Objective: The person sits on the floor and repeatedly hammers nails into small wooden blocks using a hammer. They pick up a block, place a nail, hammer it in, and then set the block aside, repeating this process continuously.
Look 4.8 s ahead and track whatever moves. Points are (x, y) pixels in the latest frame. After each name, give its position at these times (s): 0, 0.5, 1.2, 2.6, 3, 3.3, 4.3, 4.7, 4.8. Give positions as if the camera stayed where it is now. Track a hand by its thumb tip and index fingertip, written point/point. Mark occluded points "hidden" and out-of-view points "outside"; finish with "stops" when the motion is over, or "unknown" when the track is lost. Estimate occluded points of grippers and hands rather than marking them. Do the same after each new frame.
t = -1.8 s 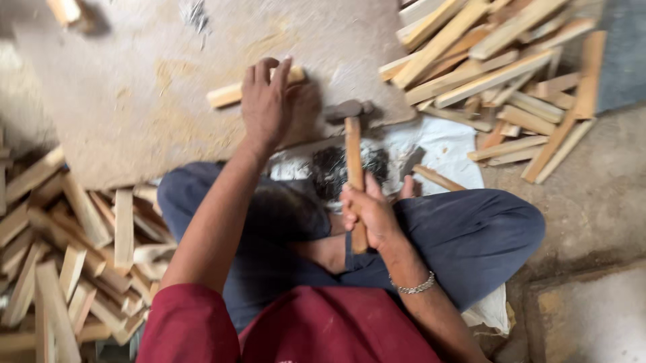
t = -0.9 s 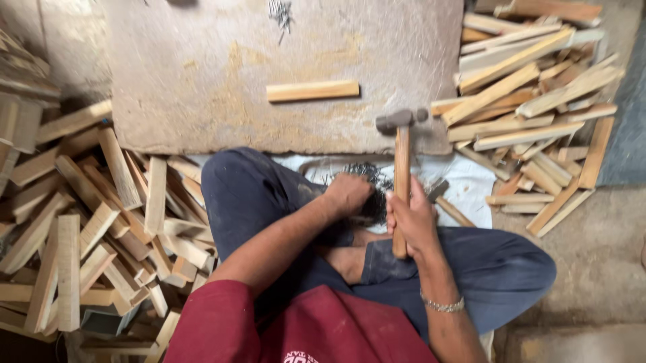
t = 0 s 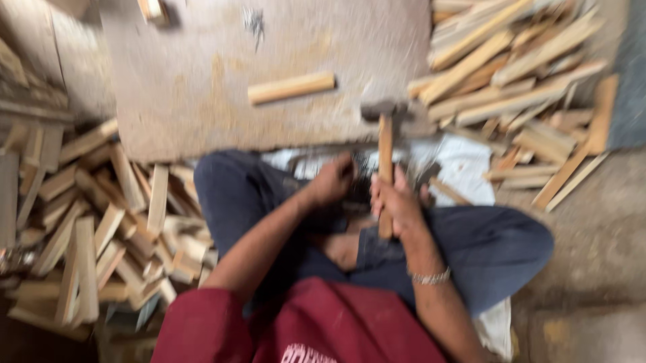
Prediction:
ball-peen hammer with wooden handle: (386, 156) (383, 158) (382, 158) (381, 128) (384, 161) (378, 166) (377, 158) stops
left hand: (354, 173)/(352, 170) (325, 116)/(326, 107) (320, 81)/(323, 74) (326, 77)/(324, 60) (327, 93)/(327, 74) (386, 78)/(383, 60) (348, 187)/(347, 186) stops
right hand: (374, 177)/(377, 169) (370, 180)/(373, 171) (369, 184)/(373, 170) (372, 168)/(395, 135) (377, 184)/(379, 164) (369, 184)/(374, 165) stops

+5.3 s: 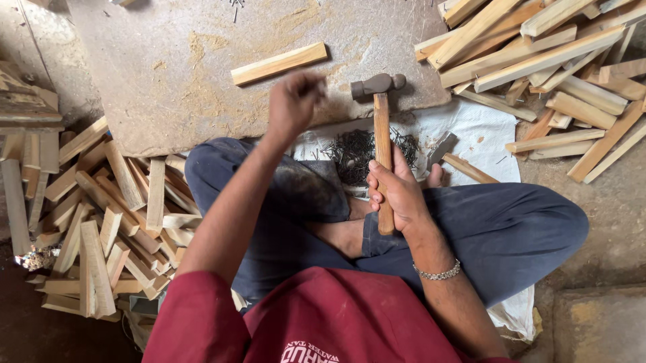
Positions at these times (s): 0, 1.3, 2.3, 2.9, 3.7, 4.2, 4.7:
ball-peen hammer with wooden handle: (383, 135) (373, 75) (378, 128) (369, 131) (371, 132) stops
short yellowish wooden block: (279, 64) (279, 64) (279, 64) (293, 39) (278, 66) stops
left hand: (318, 88)/(324, 84) (336, 52)/(306, 10) (325, 59)/(313, 20) (247, 24)/(239, 19) (341, 160)/(343, 150) (352, 162)/(350, 160) (345, 148)/(346, 144)
right hand: (372, 163)/(375, 144) (364, 133)/(387, 88) (372, 167)/(386, 130) (359, 161)/(379, 127) (363, 159)/(381, 128) (364, 159)/(382, 128) (368, 164)/(387, 133)

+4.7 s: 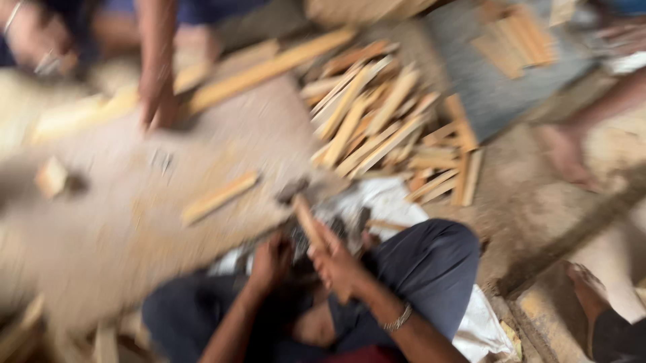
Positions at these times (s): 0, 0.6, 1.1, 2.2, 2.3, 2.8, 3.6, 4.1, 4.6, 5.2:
ball-peen hammer with wooden handle: (310, 227) (286, 193) (310, 210) (287, 173) (291, 166) (305, 217) (311, 217) (324, 212) (325, 209) (319, 218)
short yellowish wooden block: (220, 197) (220, 197) (220, 197) (220, 197) (220, 197) (211, 202) (362, 85) hidden hidden hidden
short greyish wooden block: hidden hidden hidden hidden hidden hidden outside outside outside (86, 308)
left hand: (291, 246)/(291, 242) (243, 189)/(242, 186) (247, 176)/(248, 173) (253, 178)/(220, 155) (247, 179)/(215, 156) (243, 181)/(222, 155) (370, 123)/(358, 80) (96, 342)/(88, 321) outside (74, 340)/(81, 324)
right hand: (313, 251)/(320, 221) (293, 223)/(294, 187) (311, 240)/(318, 205) (299, 216)/(303, 182) (297, 217)/(302, 184) (307, 245)/(310, 210) (308, 233)/(315, 205) (324, 230)/(325, 199) (328, 229)/(325, 200) (321, 240)/(322, 208)

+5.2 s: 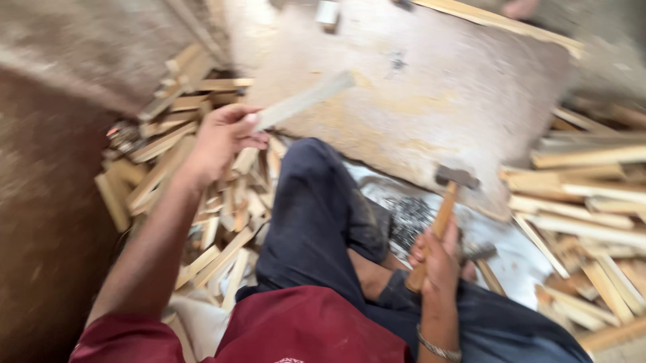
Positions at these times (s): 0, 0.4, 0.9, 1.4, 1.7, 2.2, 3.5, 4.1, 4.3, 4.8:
ball-peen hammer with wooden handle: (442, 216) (435, 219) (437, 219) (432, 225) (437, 218) (439, 221) (438, 209) (441, 204) (452, 175) (471, 149)
short greyish wooden block: (301, 102) (419, 137) (405, 120) (399, 110) stops
left hand: (255, 117)/(263, 113) (367, 131)/(379, 131) (361, 116)/(356, 106) (394, 227)/(395, 219) (398, 222)/(399, 220) (410, 223)/(412, 218) (414, 130)/(423, 126) (419, 137)/(422, 131) (418, 139)/(425, 108) (415, 138)/(420, 98)
right hand: (427, 231)/(451, 212) (420, 232)/(443, 217) (421, 234)/(445, 219) (419, 237)/(442, 223) (422, 231)/(444, 219) (422, 233)/(449, 219) (418, 228)/(448, 211) (423, 221)/(457, 199) (427, 206)/(459, 183) (441, 191)/(475, 168)

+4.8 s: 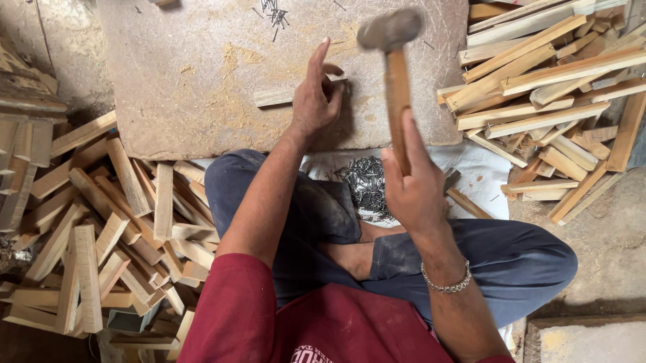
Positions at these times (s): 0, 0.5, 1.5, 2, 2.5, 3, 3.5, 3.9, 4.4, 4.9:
ball-peen hammer with wooden handle: (399, 96) (384, 145) (380, 156) (384, 160) (393, 131) (396, 148) (393, 150) (390, 152) stops
short greyish wooden block: (288, 95) (288, 95) (305, 102) (321, 108) (305, 102) stops
left hand: (338, 87)/(322, 43) (333, 86)/(321, 44) (264, 86)/(247, 91) (327, 101)/(320, 82) (369, 182)/(371, 174) (375, 186)/(371, 178) (367, 176)/(365, 171) (334, 127)/(336, 121) (334, 81)/(337, 77) (337, 84)/(341, 81)
right hand: (386, 154)/(411, 117) (378, 180)/(393, 144) (370, 185)/(390, 152) (377, 191)/(393, 160) (379, 166)/(401, 131) (386, 178)/(407, 142) (380, 181)/(402, 143) (377, 182)/(400, 145) (376, 186)/(399, 150) (376, 189)/(399, 154)

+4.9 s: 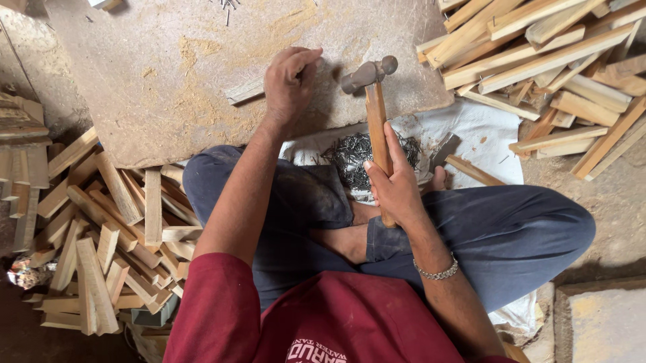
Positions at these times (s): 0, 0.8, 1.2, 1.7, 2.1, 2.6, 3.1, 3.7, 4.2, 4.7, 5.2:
ball-peen hammer with wooden handle: (376, 127) (360, 90) (349, 94) (376, 147) (359, 144) (360, 151) (394, 132) (391, 133) (379, 142) stops
short greyish wooden block: (258, 88) (258, 88) (258, 88) (270, 85) (457, 25) hidden hidden hidden hidden hidden hidden
short pale wooden block: hidden hidden hidden hidden hidden hidden hidden (61, 192) (230, 66) (282, 68) (282, 68)
left hand: (315, 59)/(318, 54) (330, 61)/(296, 19) (310, 62)/(290, 18) (292, 81)/(283, 40) (364, 60)/outside (420, 89)/(425, 52) (75, 212)/(71, 217) (90, 175)/(80, 181) (192, 74)/(162, 64) (297, 109)/(277, 96) (361, 158)/(360, 155)
right hand: (366, 167)/(389, 125) (360, 139)/(375, 93) (357, 137)/(368, 96) (366, 177)/(384, 137) (349, 172)/(366, 135) (353, 170)/(366, 137) (387, 158)/(404, 120) (384, 162)/(401, 124) (371, 169)/(391, 130) stops

